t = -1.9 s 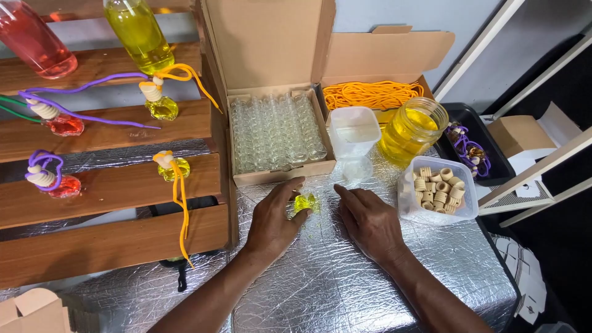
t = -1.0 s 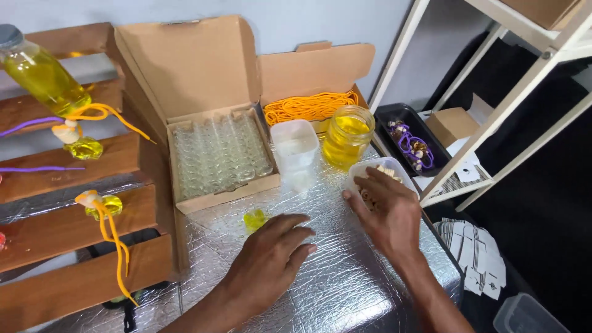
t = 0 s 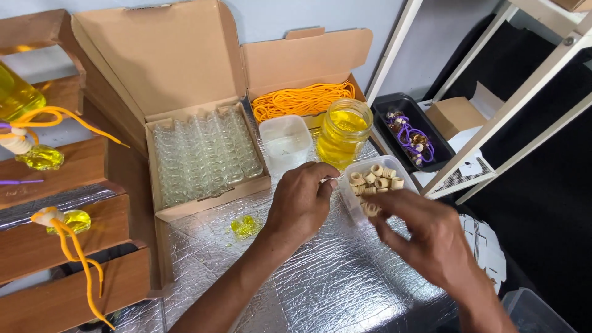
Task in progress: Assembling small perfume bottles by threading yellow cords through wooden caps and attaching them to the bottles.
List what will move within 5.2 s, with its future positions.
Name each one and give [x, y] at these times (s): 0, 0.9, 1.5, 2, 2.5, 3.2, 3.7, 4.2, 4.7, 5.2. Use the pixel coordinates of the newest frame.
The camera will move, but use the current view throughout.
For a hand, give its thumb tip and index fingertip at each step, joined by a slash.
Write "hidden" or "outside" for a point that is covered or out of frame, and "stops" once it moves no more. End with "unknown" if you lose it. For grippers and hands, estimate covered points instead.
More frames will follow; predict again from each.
ribbed wooden cap: [371, 209] [328, 249] [340, 247] [345, 246] [329, 250] [325, 254] stops
left hand: [335, 184]/[336, 170] [334, 259]/[334, 241] [327, 249]/[326, 230] [322, 250]/[332, 235] [325, 256]/[333, 240] [331, 261]/[331, 250] [327, 260]/[330, 252] stops
right hand: [372, 220]/[364, 201] [339, 261]/[336, 239] [338, 258]/[339, 240] [344, 254]/[342, 247] [340, 248]/[334, 263] [330, 266]/[325, 251] [332, 263]/[330, 265] [334, 268]/[325, 252] [333, 270]/[326, 249] [328, 259]/[324, 253]

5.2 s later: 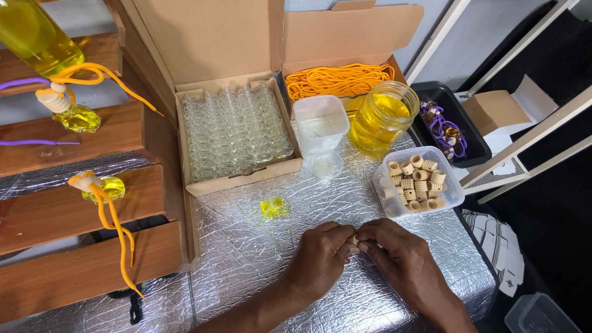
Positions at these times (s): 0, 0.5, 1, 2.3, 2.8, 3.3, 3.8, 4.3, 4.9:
ribbed wooden cap: [354, 240] [356, 239] [355, 240] [384, 247] [371, 237] [359, 227] [354, 230] stops
left hand: [357, 244]/[358, 241] [357, 242]/[356, 243] [356, 243]/[356, 240] [353, 240]/[359, 244] [357, 233]/[366, 222] [361, 244]/[364, 220] [359, 239]/[361, 227] [359, 242]/[361, 230] [364, 241]/[364, 226]
right hand: [362, 246]/[356, 240] [366, 250]/[363, 239] [366, 248]/[356, 234] [383, 249]/[379, 241] [365, 243]/[365, 228] [361, 230]/[362, 222] [358, 79]/[342, 81] [316, 79]/[320, 74] outside

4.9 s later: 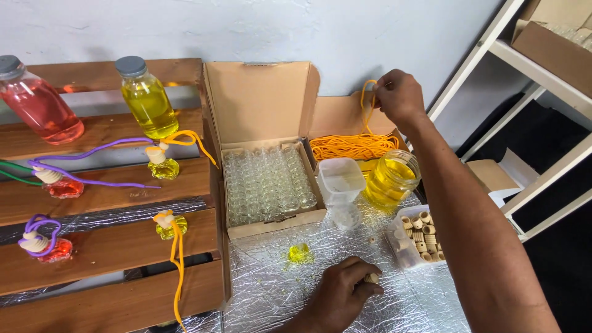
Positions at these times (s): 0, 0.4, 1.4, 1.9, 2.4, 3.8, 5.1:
ribbed wooden cap: [372, 277] [384, 262] [370, 263] [363, 255] [349, 239] [363, 246] [382, 279]
yellow-orange cord: [367, 104] [453, 95] [394, 320] [389, 327] [390, 274] [381, 304] [352, 317]
left hand: [382, 290]/[381, 275] [400, 278]/[397, 253] [373, 271]/[377, 250] [365, 271]/[370, 242] [355, 253]/[355, 229] [369, 265]/[373, 233] [391, 294]/[389, 271]
right hand: [380, 87]/[377, 90] [457, 90]/[465, 94] outside [401, 295]/[394, 270] [366, 260]/[370, 249] [371, 256]/[374, 257] [383, 268]/[379, 270]

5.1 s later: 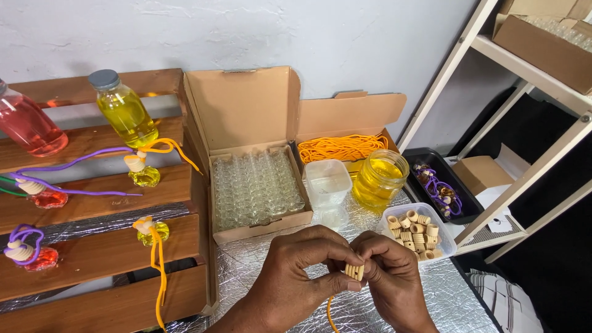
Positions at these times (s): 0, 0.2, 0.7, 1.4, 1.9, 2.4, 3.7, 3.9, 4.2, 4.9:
ribbed wooden cap: [354, 270] [356, 270] [356, 270] [356, 267] [355, 263] [310, 207] [287, 196] [294, 206] [287, 199] [283, 189]
yellow-orange cord: [330, 310] [329, 310] [328, 311] [326, 310] [327, 309] [340, 270] [293, 248] [289, 253] [296, 247] [317, 254]
left hand: [364, 284]/[361, 262] [365, 283]/[360, 262] [365, 283]/[360, 263] [364, 282]/[362, 257] [362, 277]/[359, 256] [309, 214]/[310, 195] [296, 210]/[284, 185] [308, 219]/[289, 194] [300, 207]/[291, 177] [298, 200]/[293, 174]
right hand: [360, 260]/[358, 263] [363, 261]/[360, 264] [365, 264]/[361, 266] [368, 264]/[365, 264] [364, 256]/[359, 260] [318, 218]/[319, 225] [295, 190]/[297, 198] [303, 193]/[303, 199] [298, 189]/[295, 193] [307, 198]/[312, 198]

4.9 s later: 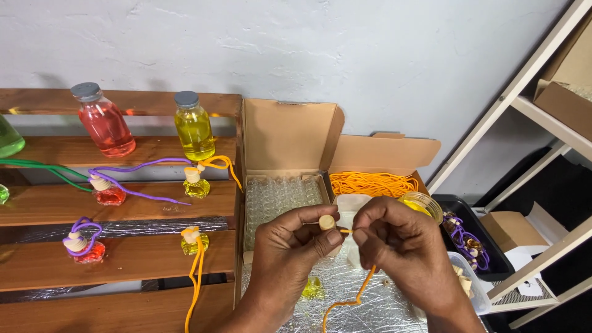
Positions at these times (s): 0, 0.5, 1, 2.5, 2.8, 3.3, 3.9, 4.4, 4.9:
ribbed wooden cap: [327, 223] [330, 221] [329, 223] [342, 233] [334, 223] [329, 217] [339, 226] [345, 228] [354, 232]
yellow-orange cord: [360, 294] [346, 281] [353, 289] [343, 279] [347, 285] [345, 278] [337, 277] [336, 278] [348, 276]
left hand: [342, 236]/[338, 209] [331, 226]/[329, 205] [335, 233]/[326, 217] [342, 242]/[336, 223] [331, 234]/[327, 215] [325, 224]/[325, 207] [336, 235]/[330, 219] [331, 229]/[336, 226] [323, 231]/[321, 231]
right hand: [353, 236]/[358, 237] [351, 226]/[353, 227] [358, 233]/[354, 240] [352, 231]/[350, 232] [345, 235]/[349, 231] [341, 226]/[346, 220] [342, 236]/[343, 216] [344, 243]/[342, 224] [349, 243]/[353, 232]

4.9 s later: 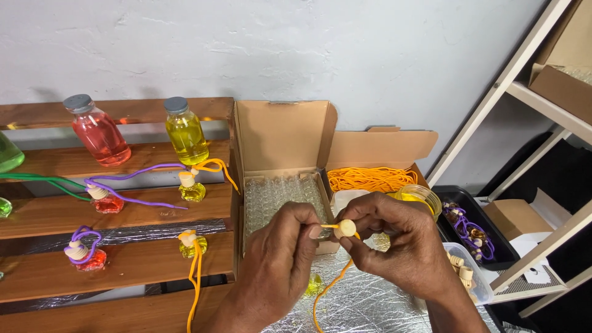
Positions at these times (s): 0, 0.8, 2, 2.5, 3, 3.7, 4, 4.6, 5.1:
ribbed wooden cap: [346, 228] [410, 186] [303, 224] [296, 221] [292, 217] [278, 210] [269, 206] hidden hidden
yellow-orange cord: [340, 273] [341, 195] [297, 256] [289, 255] [312, 232] [304, 240] [305, 237] [288, 228] [277, 229]
left hand: [313, 229]/[313, 229] [247, 208]/[247, 220] [312, 230]/[314, 209] [311, 230]/[302, 212] [305, 223]/[296, 208] [294, 208]/[280, 201] [284, 202]/[274, 199] [239, 176]/[234, 176] [222, 169]/[218, 166]
right hand: [342, 239]/[345, 228] [404, 195]/[409, 185] [326, 253]/[341, 220] [294, 246]/[296, 248] [313, 233]/[318, 239] [305, 249]/[313, 249] [307, 241]/[306, 243] [315, 255]/[304, 260] [314, 266]/[307, 268]

